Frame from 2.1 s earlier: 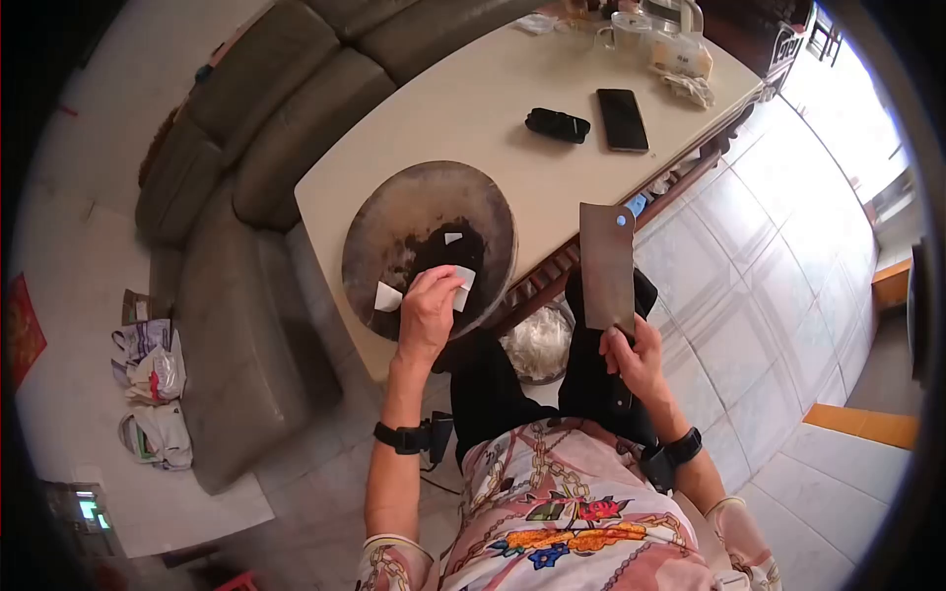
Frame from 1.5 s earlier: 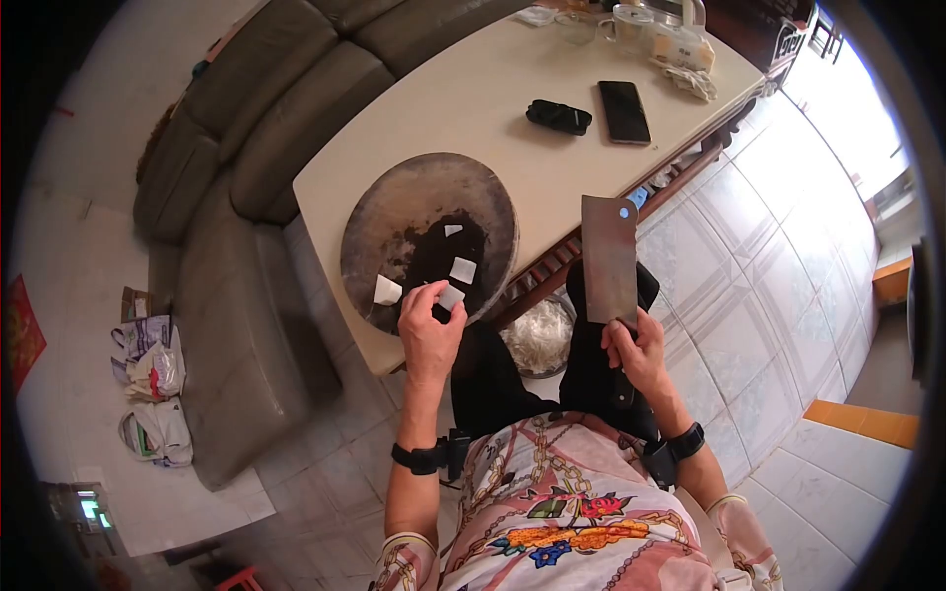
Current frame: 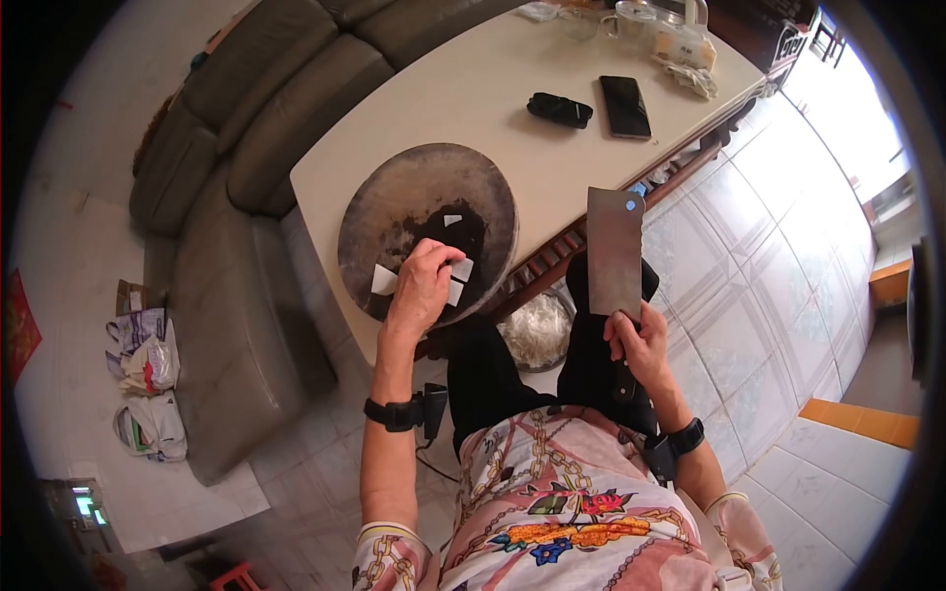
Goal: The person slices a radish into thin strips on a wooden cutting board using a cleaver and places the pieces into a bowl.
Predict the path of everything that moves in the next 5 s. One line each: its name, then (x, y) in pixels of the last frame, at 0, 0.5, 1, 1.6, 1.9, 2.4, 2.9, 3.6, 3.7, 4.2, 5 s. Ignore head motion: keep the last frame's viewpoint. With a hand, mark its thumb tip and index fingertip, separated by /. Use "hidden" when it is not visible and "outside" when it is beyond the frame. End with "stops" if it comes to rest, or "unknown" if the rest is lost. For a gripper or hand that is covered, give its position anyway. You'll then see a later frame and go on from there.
steel cleaver: (615, 266) (613, 266) (611, 265) (620, 266) (618, 266) (568, 256) (474, 276) (442, 250) (450, 261) (452, 246) (451, 261)
thin-cut white radish slice: (454, 293) (454, 293) (454, 293) (454, 293) (454, 293) (465, 260) (466, 256) (469, 256) (468, 257) (472, 253) (467, 260)
small white radish slice: (451, 219) (451, 219) (451, 221) (465, 253) (467, 261) hidden hidden hidden hidden hidden hidden
left hand: (445, 268)/(458, 256) (420, 274)/(426, 259) (439, 234)/(444, 212) (458, 250)/(461, 243) (462, 256)/(463, 249) (463, 277)/(464, 263) (464, 282)/(465, 266) stops

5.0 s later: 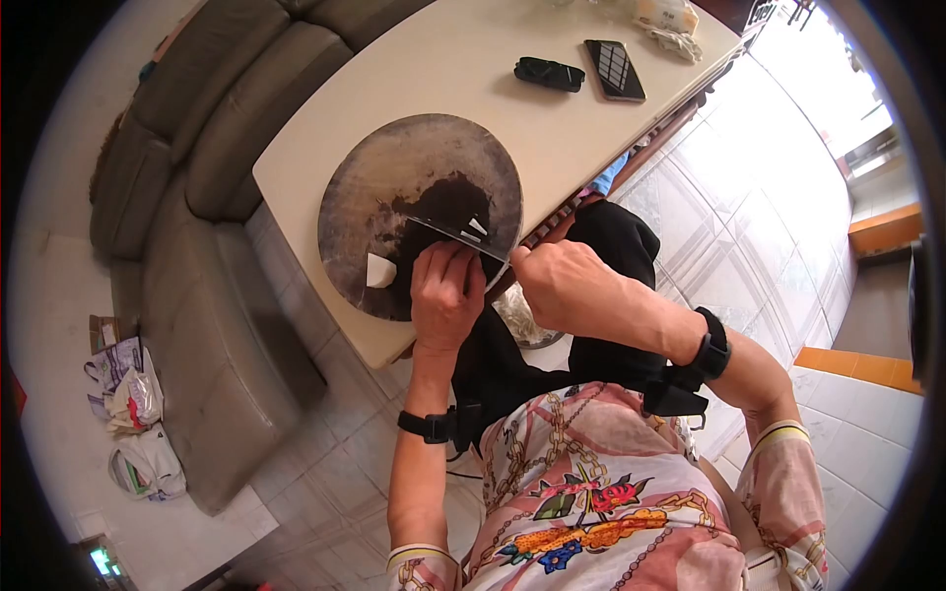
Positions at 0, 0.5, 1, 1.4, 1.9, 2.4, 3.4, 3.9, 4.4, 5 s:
steel cleaver: (461, 241) (466, 253) (456, 252) (442, 246) (457, 255) (451, 252) (441, 240) (438, 238) stops
right hand: (533, 281)/(531, 270) (546, 308)/(544, 292) (528, 304)/(527, 286) (508, 290)/(505, 275) (529, 306)/(528, 292) (525, 299)/(522, 284) (503, 286)/(500, 272) (501, 283)/(497, 267) (500, 286)/(500, 274) (504, 287)/(505, 276)

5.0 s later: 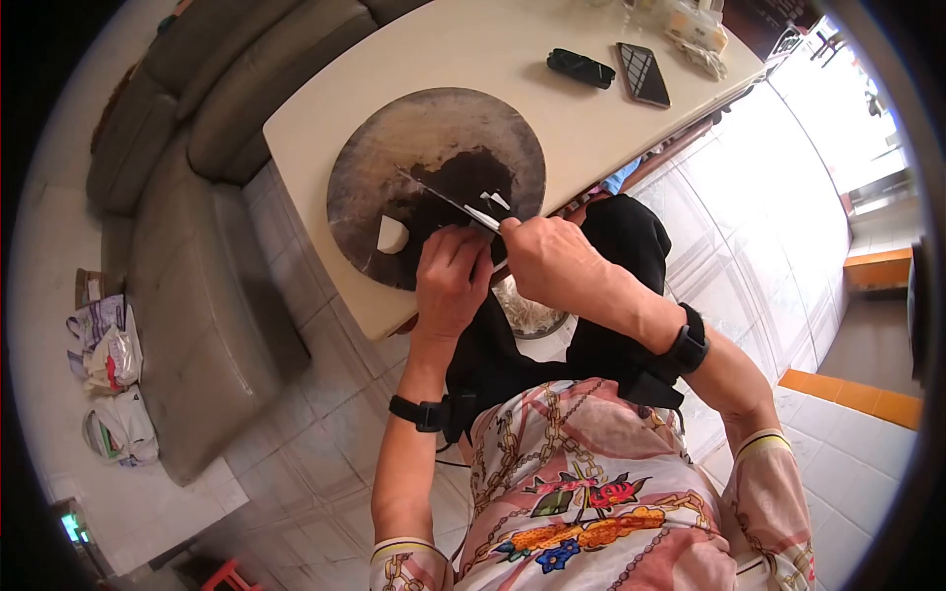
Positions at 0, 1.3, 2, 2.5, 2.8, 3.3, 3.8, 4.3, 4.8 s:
steel cleaver: (455, 204) (465, 224) (467, 225) (467, 218) (461, 212) (464, 196) (466, 225) (451, 227) (438, 233)
thin-cut white radish slice: (482, 219) (485, 233) (488, 236) (482, 235) (485, 229) (476, 244) stops
left hand: (482, 250)/(484, 240) (480, 252)/(481, 240) (480, 252)/(481, 242) (480, 252)/(481, 242) (480, 252)/(481, 242) (476, 259)/(468, 245) (474, 257)/(470, 248) stops
right hand: (522, 264)/(525, 253) (529, 275)/(531, 266) (534, 274)/(534, 265) (533, 268)/(534, 261) (519, 267)/(528, 262) (524, 249)/(530, 249) (530, 281)/(533, 275) (505, 278)/(505, 263) (502, 287)/(499, 270)

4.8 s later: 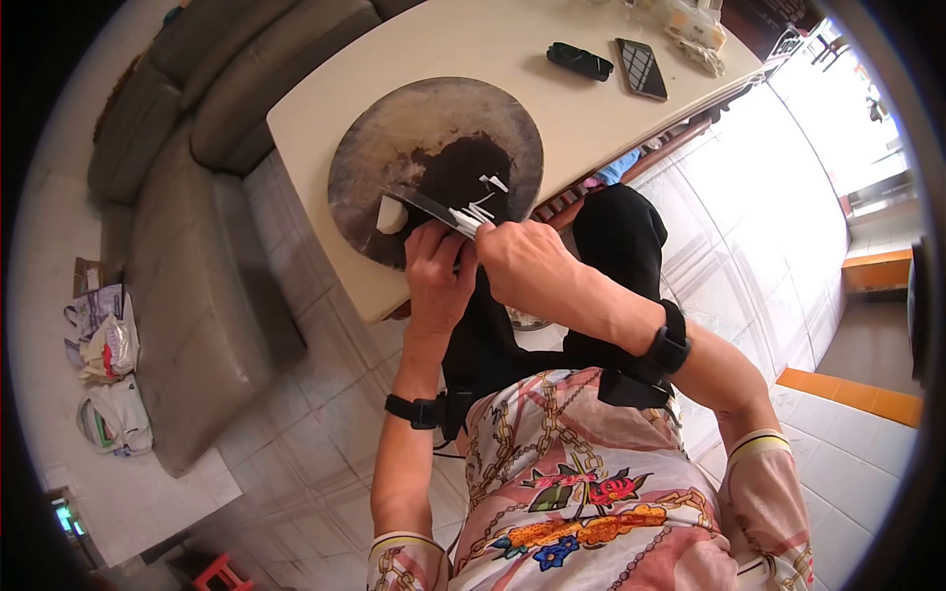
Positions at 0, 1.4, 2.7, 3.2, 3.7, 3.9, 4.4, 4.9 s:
right hand: (499, 266)/(496, 248) (517, 276)/(517, 261) (505, 271)/(504, 257) (498, 259)/(499, 246) (511, 266)/(511, 255) (511, 270)/(512, 260) (505, 264)/(507, 258) (500, 263)/(501, 251)

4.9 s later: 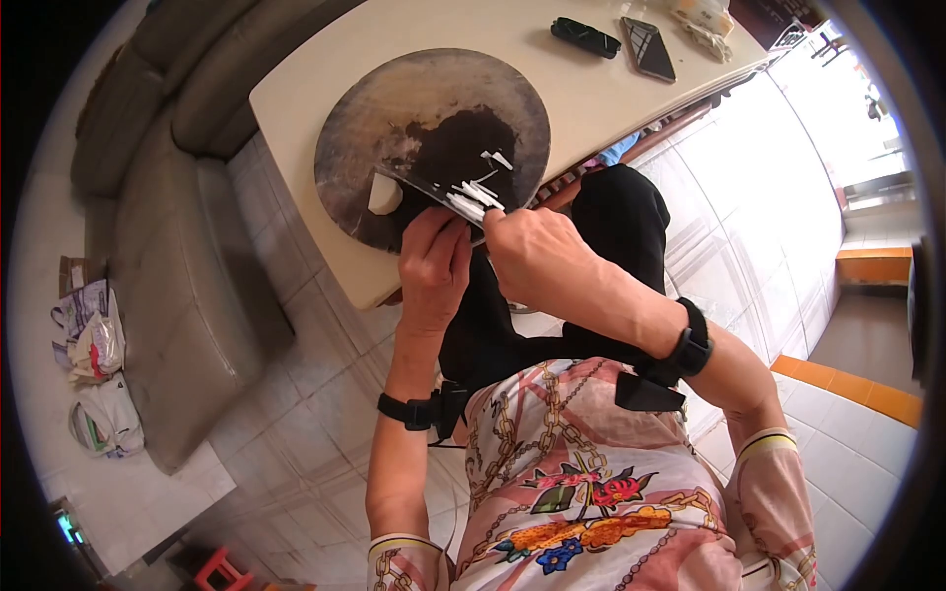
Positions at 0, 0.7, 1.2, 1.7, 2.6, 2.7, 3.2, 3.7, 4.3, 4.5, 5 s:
steel cleaver: (436, 194) (435, 189) (456, 197) (453, 144) (560, 144) (569, 155) (522, 216) (575, 261) (603, 283) (603, 283) (618, 251)
thin-cut white radish slice: (471, 201) (471, 199) (478, 195) (471, 201) (471, 201) (471, 201) (465, 211) (528, 240) (563, 255) (544, 264) hidden
left hand: (463, 234)/(461, 220) (463, 234)/(462, 220) (463, 233)/(461, 219) (456, 226)/(451, 210) (408, 243)/(421, 223) (399, 244)/(413, 226) (420, 212)/(421, 200) (480, 236)/(474, 216) (568, 260)/(544, 237) (557, 262)/(540, 240) (512, 264)/(503, 256)
right hand: (506, 249)/(507, 236) (503, 247)/(505, 233) (528, 256)/(537, 250) (506, 201)/(517, 208) (602, 190)/(607, 217) (614, 195)/(618, 221) (575, 254)/(582, 275) (618, 309)/(624, 331) (631, 328)/(635, 346) (631, 325)/(636, 340) (632, 295)/(628, 306)

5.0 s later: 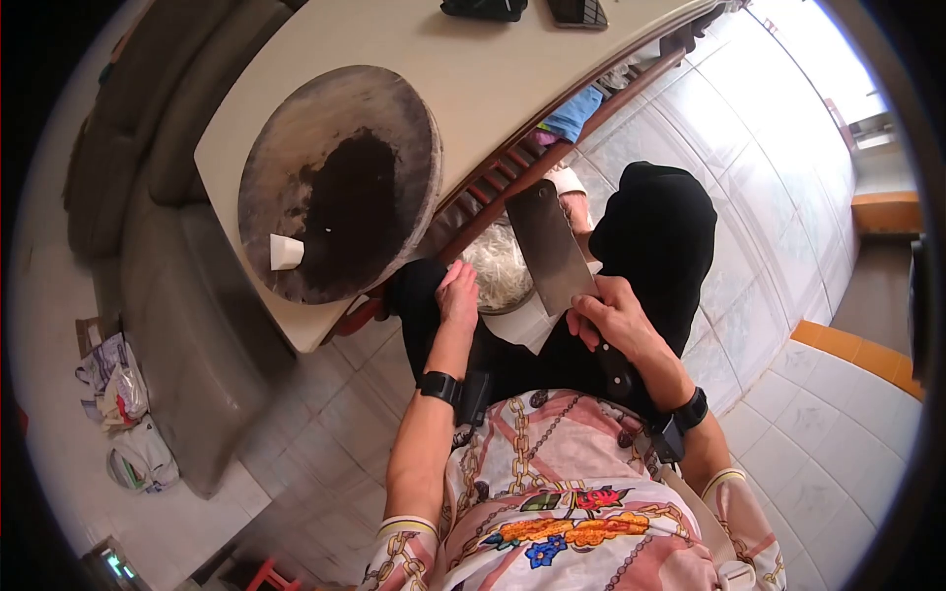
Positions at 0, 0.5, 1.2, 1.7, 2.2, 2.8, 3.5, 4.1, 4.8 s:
steel cleaver: (553, 251) (561, 248) (545, 250) (547, 249) (511, 164) (310, 152) stops
left hand: (467, 269)/(461, 261) (473, 273)/(466, 266) (404, 285)/(406, 243) (310, 248)/(285, 225) (297, 250)/(278, 234) (299, 258)/(279, 235) (300, 255)/(280, 236) (291, 253)/(278, 236) (291, 256)/(275, 238)
right hand: (575, 302)/(574, 316) (575, 292)/(574, 307) (558, 297)/(553, 307) (558, 295)/(558, 307) (544, 280)/(539, 253) (361, 157)/(334, 122) (361, 162)/(339, 130) (362, 161)/(341, 129) (362, 158)/(352, 137)

